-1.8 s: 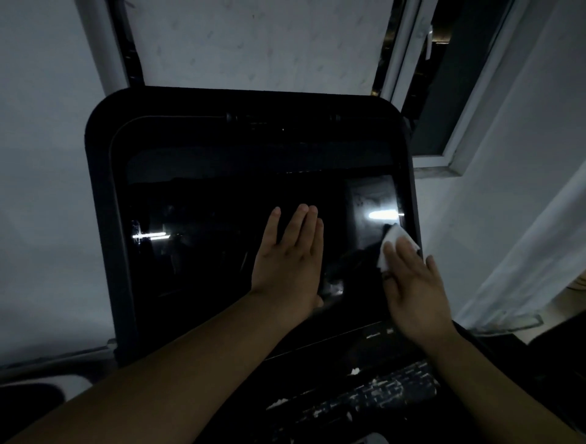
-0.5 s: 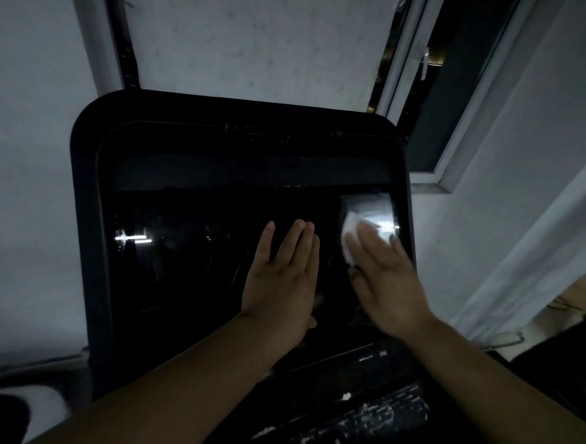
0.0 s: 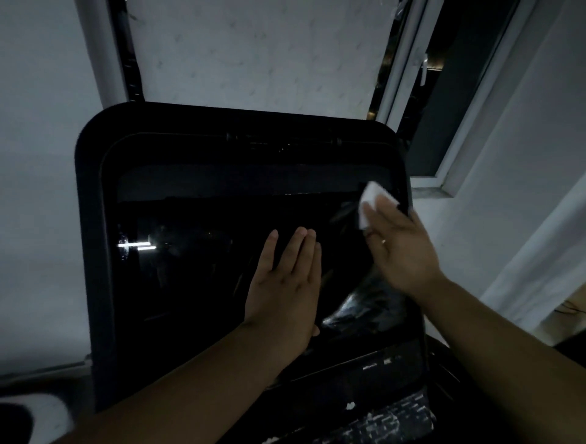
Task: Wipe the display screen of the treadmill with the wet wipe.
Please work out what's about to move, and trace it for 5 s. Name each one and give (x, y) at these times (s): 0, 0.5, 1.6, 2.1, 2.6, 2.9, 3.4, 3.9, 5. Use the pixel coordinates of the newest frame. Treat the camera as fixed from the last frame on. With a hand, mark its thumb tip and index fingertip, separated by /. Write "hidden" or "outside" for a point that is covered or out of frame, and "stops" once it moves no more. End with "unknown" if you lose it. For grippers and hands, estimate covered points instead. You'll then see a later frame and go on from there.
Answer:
white wet wipe: (375, 200) (387, 200) (334, 200) (325, 195) (256, 192) (147, 191) (148, 239) (187, 352) (384, 303)
left hand: (323, 318)/(315, 233) (323, 318)/(315, 234) (276, 312)/(262, 229) (256, 318)/(238, 233) (206, 342)/(190, 260) (169, 331)/(157, 272) (115, 335)/(120, 264) (164, 360)/(160, 285) (209, 376)/(197, 288)
right hand: (368, 232)/(366, 208) (377, 228)/(379, 212) (333, 229)/(333, 208) (319, 228)/(324, 207) (254, 243)/(256, 207) (156, 241)/(158, 206) (155, 303)/(148, 257) (197, 424)/(177, 371) (371, 336)/(375, 306)

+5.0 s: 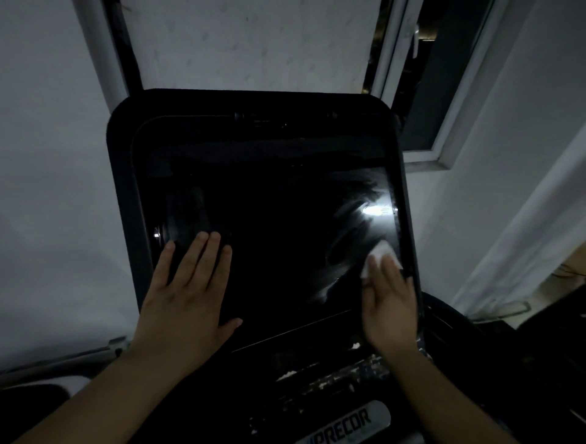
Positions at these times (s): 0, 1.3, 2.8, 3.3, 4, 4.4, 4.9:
white wet wipe: (381, 257) (378, 188) (163, 198) (203, 319) (272, 293) (263, 298) (282, 315)
left hand: (236, 321)/(220, 250) (231, 336)/(221, 254) (183, 340)/(150, 257) (163, 330)/(155, 253) (251, 283)/(252, 260) (254, 280)/(252, 283) (266, 345)/(274, 313)
right hand: (370, 285)/(374, 262) (362, 216)/(362, 200) (173, 243)/(163, 211) (212, 335)/(205, 327) (285, 280)/(271, 269) (277, 302)/(273, 297) (285, 302)/(283, 299)

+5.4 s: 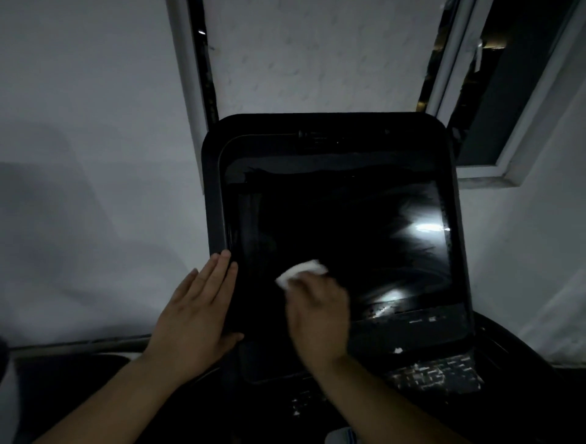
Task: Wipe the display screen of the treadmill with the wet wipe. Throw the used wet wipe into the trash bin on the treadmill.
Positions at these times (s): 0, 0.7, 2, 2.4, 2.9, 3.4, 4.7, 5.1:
white wet wipe: (301, 274) (309, 299) (285, 289) (323, 283) (418, 343) outside hidden hidden
left hand: (238, 344)/(229, 267) (256, 347)/(239, 266) (276, 332)/(245, 257) (304, 327)/(273, 240) (386, 405)/(349, 291) outside/(462, 373) unknown
right hand: (295, 297)/(292, 287) (306, 317)/(301, 307) (296, 298)/(291, 301) (341, 293)/(335, 291) (440, 358)/(437, 352) outside unknown

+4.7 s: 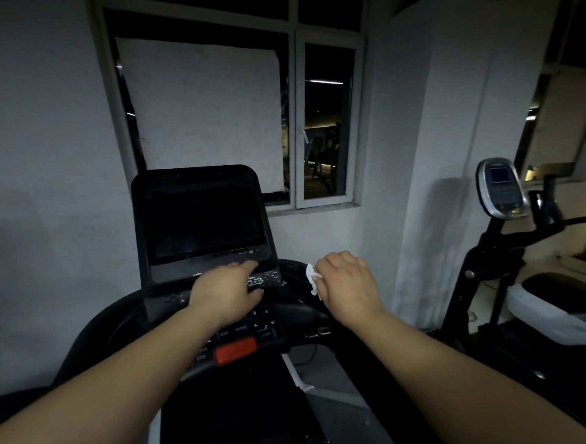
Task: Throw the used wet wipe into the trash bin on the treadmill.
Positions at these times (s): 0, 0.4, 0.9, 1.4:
white wet wipe: (312, 277) (392, 335) (403, 403) outside
left hand: (264, 285)/(258, 254) (336, 336)/(327, 322) (353, 413)/(343, 392) outside
right hand: (319, 280)/(323, 277) (400, 333)/(408, 331) (410, 399)/(419, 399) outside

